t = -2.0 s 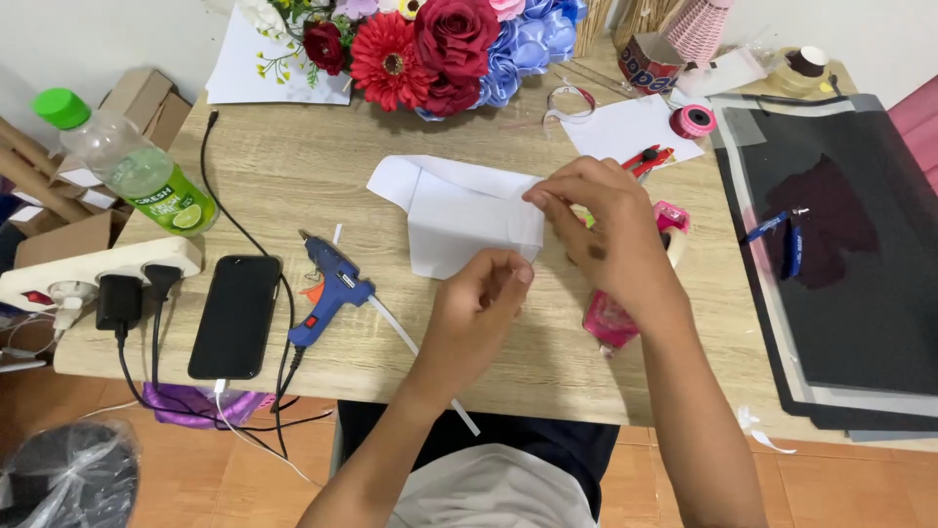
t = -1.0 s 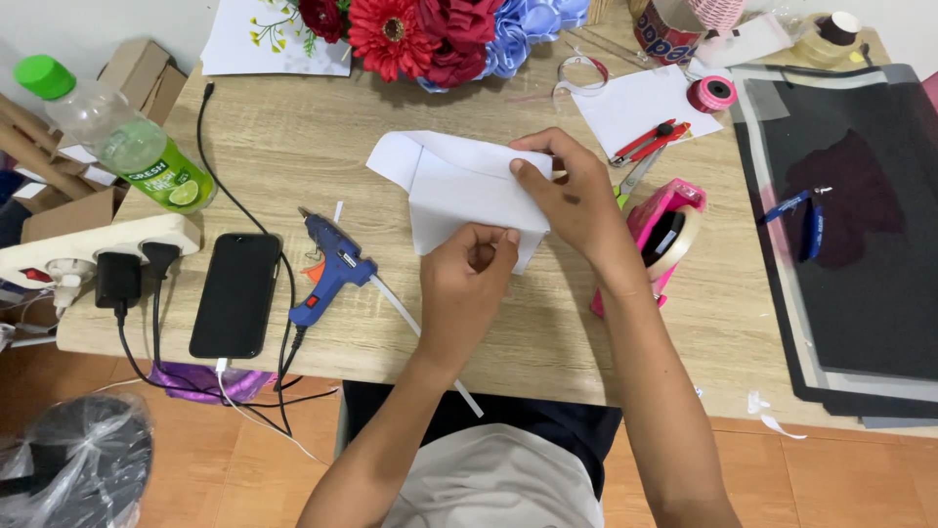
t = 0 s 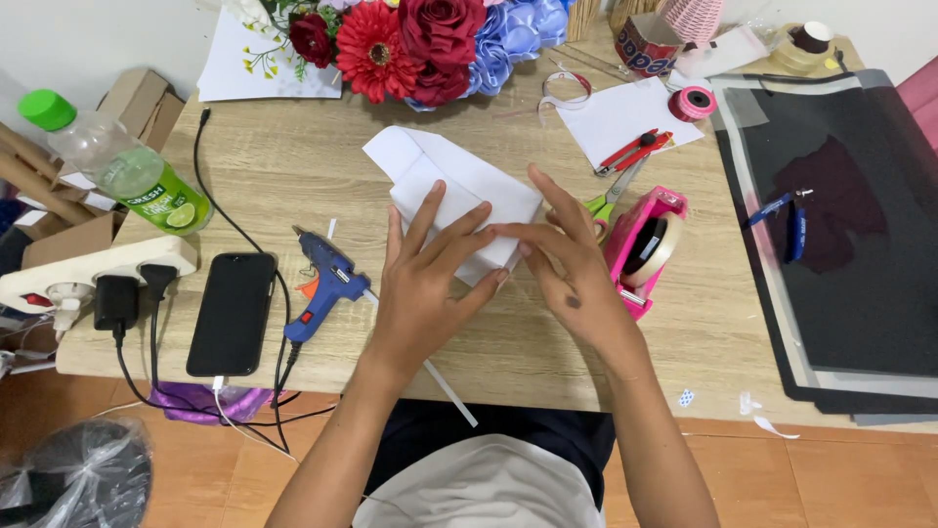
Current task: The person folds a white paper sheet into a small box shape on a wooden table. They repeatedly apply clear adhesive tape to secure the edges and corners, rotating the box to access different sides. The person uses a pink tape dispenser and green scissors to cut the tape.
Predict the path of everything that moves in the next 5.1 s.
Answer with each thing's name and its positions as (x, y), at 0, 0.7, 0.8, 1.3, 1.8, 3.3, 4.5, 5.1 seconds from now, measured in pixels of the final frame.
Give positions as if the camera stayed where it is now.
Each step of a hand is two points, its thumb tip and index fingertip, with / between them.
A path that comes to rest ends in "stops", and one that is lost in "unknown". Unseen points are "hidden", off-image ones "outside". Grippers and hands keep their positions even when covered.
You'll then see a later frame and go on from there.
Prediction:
white paper box: (462, 202) (480, 204) (480, 204) (485, 202) stops
left hand: (511, 273)/(497, 231) (494, 273)/(493, 260) (493, 271)/(490, 265) (484, 253)/(463, 235) (472, 240)/(479, 218) (662, 273)/(647, 284) (503, 359)/(481, 381) (471, 258)/(456, 274)
right hand: (525, 244)/(497, 229) (494, 265)/(497, 253) (495, 263)/(497, 252) (496, 246)/(509, 229) (605, 303)/(618, 283) (633, 312)/(650, 303) (524, 325)/(520, 319) (517, 233)/(520, 228)

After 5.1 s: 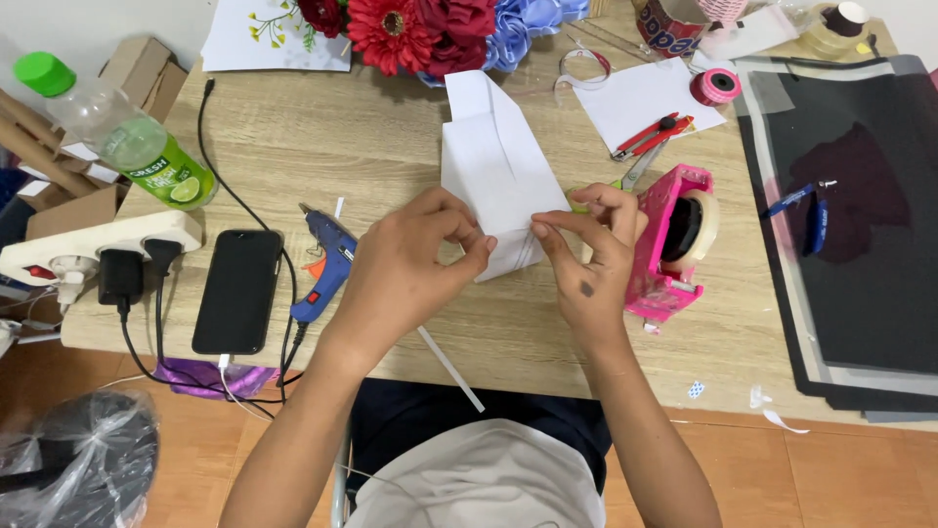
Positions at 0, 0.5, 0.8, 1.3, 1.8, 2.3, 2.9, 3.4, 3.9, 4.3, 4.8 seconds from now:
white paper box: (503, 183) (500, 185) (499, 185) (501, 181) (504, 180) (501, 183) (502, 182) (514, 192) (486, 215) (480, 218) (520, 237)
left hand: (488, 244)/(471, 260) (489, 234)/(478, 253) (478, 232)/(477, 246) (481, 232)/(479, 240) (482, 227)/(476, 236) (478, 237)/(481, 244) (479, 231)/(444, 245) (479, 243)/(462, 194) (452, 257)/(460, 231) (536, 298)/(516, 228) (508, 299)/(527, 269)
right hand: (535, 219)/(539, 214) (534, 214)/(535, 181) (535, 212)/(522, 192) (503, 230)/(522, 200) (515, 221)/(525, 209) (501, 212)/(530, 212) (505, 211)/(524, 207) (508, 244)/(517, 236) (539, 291)/(569, 250) (556, 252)/(591, 165) (515, 316)/(521, 270)

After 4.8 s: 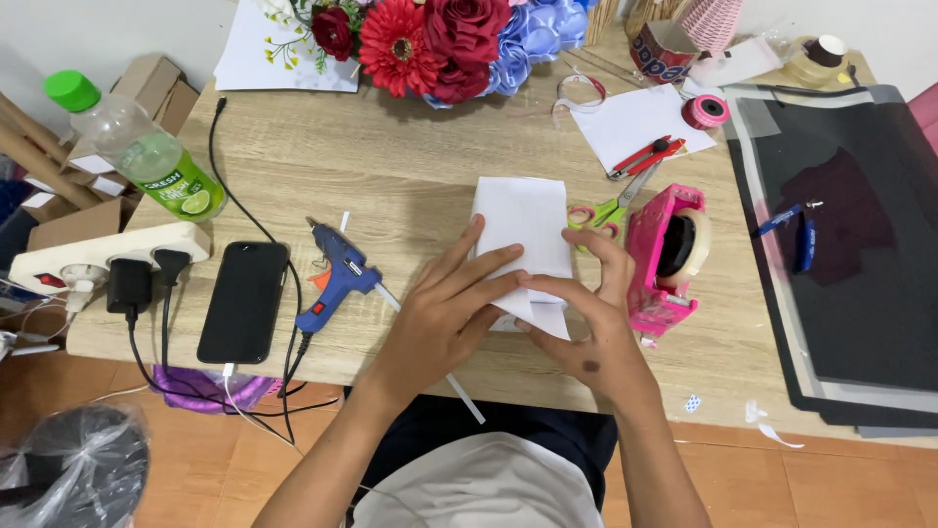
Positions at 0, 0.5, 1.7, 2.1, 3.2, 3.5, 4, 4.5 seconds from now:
white paper box: (522, 249) (528, 248) (519, 251) (524, 252) (530, 246) (544, 235) (586, 205) (587, 206)
left hand: (511, 307)/(530, 279) (517, 303)/(529, 279) (500, 287)/(507, 291) (501, 278)/(504, 293) (525, 292)/(539, 273) (549, 287)/(563, 271) (655, 303)/(646, 263) (656, 296)/(646, 288)
right hand: (517, 325)/(523, 279) (513, 300)/(522, 290) (564, 240)/(555, 258) (524, 268)/(531, 261) (546, 249)/(583, 197) (599, 253)/(622, 207) (723, 281)/(686, 288) (684, 302)/(672, 322)

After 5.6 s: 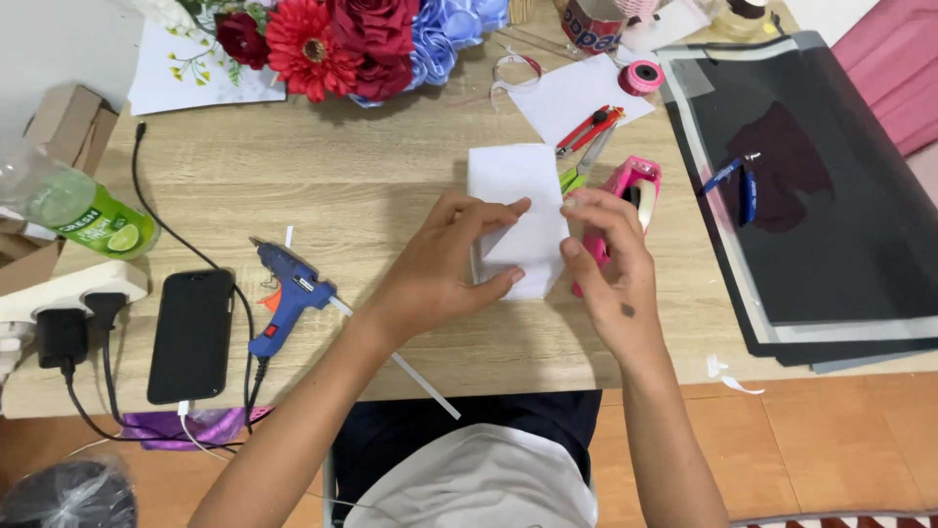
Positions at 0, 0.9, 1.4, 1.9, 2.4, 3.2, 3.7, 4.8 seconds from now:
left hand: (515, 280)/(515, 220) (517, 222)/(477, 132) (514, 224)/(474, 134) (514, 224)/(474, 134) (514, 224)/(474, 133) (515, 223)/(471, 134) (531, 210)/(471, 132) (530, 209)/(474, 134)
right hand: (566, 239)/(565, 204) (535, 241)/(529, 207) (567, 210)/(523, 197) (528, 212)/(519, 192) (527, 212)/(523, 169) (563, 199)/(519, 193) (560, 203)/(523, 194) (520, 206)/(511, 179)

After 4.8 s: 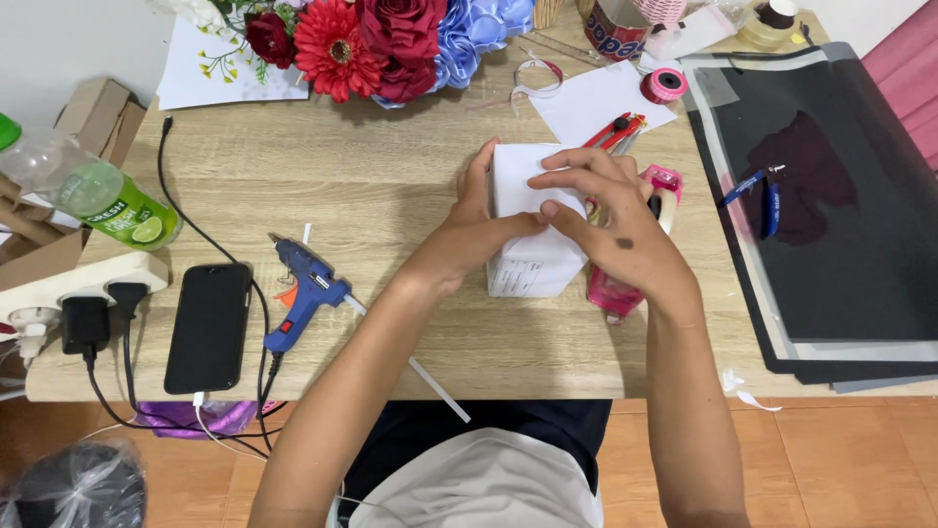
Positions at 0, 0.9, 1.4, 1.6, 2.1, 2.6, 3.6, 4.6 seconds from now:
white paper box: (536, 220) (536, 220) (536, 219) (536, 220) (536, 220) (536, 224) (491, 226) (491, 226)
pink tape dispenser: (638, 242) (638, 242) (638, 242) (638, 242) (638, 242) (638, 242) (648, 246) (642, 262)
left hand: (549, 217)/(494, 140) (548, 221)/(493, 141) (548, 221)/(493, 141) (543, 216)/(492, 142) (544, 219)/(491, 141) (543, 222)/(496, 147) (627, 306)/(643, 267) (594, 336)/(592, 329)
right hand: (539, 215)/(531, 186) (541, 189)/(534, 180) (534, 175)/(535, 163) (529, 172)/(522, 172) (540, 156)/(531, 118) (529, 164)/(524, 120) (624, 309)/(632, 297) (618, 319)/(634, 311)

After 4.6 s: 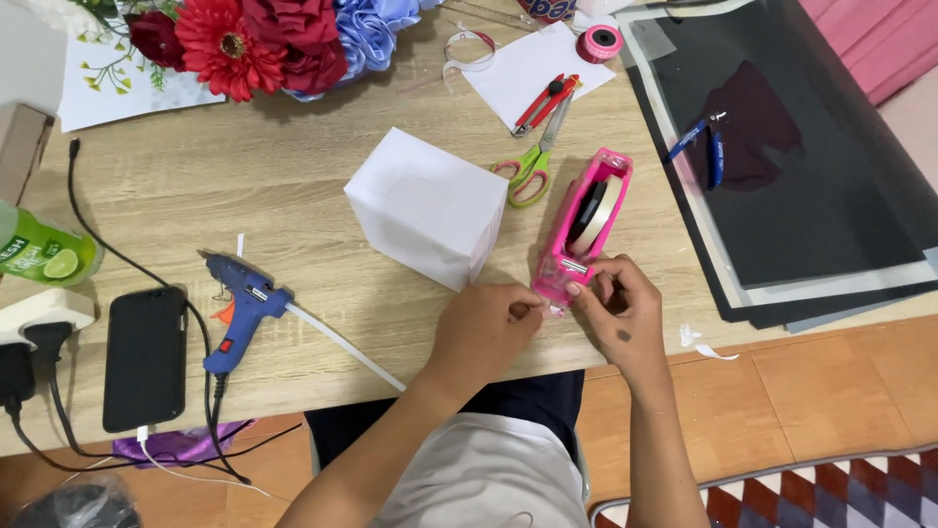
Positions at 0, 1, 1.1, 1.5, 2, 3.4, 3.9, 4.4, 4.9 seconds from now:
left hand: (543, 310)/(543, 303) (399, 284)/(394, 315) (396, 280)/(395, 307) (364, 216)/(348, 180) (365, 204)/(322, 168) (367, 221)/(357, 195) (419, 254)/(418, 197) (560, 276)/(583, 233) (585, 257)/(592, 210)
right hand: (570, 288)/(584, 278) (407, 259)/(401, 240) (399, 251)/(392, 232) (407, 155)/(398, 148) (408, 155)/(405, 152) (411, 158)/(391, 136) (466, 234)/(479, 186) (599, 274)/(635, 246) (571, 285)/(588, 273)

